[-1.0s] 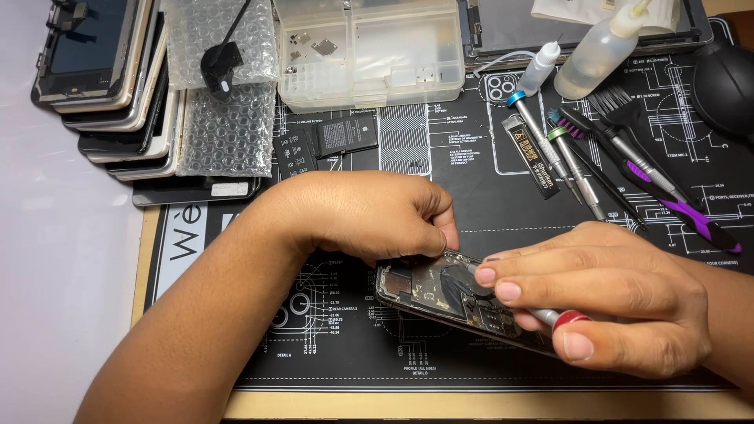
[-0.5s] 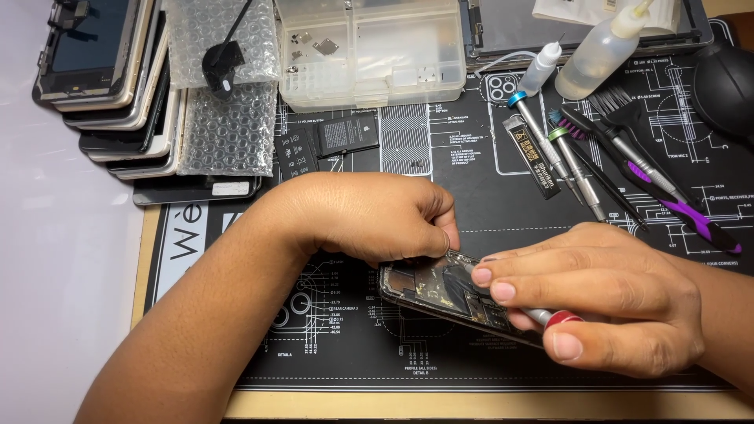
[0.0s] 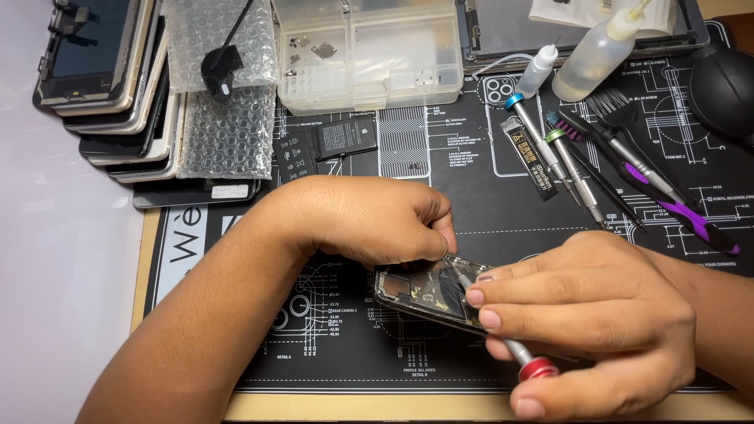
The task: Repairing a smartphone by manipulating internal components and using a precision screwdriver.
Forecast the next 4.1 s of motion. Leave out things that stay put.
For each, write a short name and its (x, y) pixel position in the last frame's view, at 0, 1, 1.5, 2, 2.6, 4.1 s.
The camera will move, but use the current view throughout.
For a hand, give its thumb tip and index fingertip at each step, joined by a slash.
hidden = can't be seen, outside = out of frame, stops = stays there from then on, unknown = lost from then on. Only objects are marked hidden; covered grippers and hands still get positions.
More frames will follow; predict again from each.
opened smartphone chassis: (465, 304) (456, 305) (457, 308) (464, 316) (452, 300) (448, 300)
silver precision screwdriver with red cap: (501, 324) (457, 336) (463, 337) (536, 245) (532, 161) (520, 152)
left hand: (435, 253)/(440, 265) (424, 251)/(436, 263) (423, 256)/(436, 268) (424, 258)/(434, 264) (425, 237)/(428, 246) (458, 222)/(451, 220)
right hand: (507, 356)/(518, 397) (494, 399)/(466, 373) (534, 406)/(476, 373) (555, 253)/(589, 236) (554, 145)/(573, 85) (541, 135)/(554, 83)

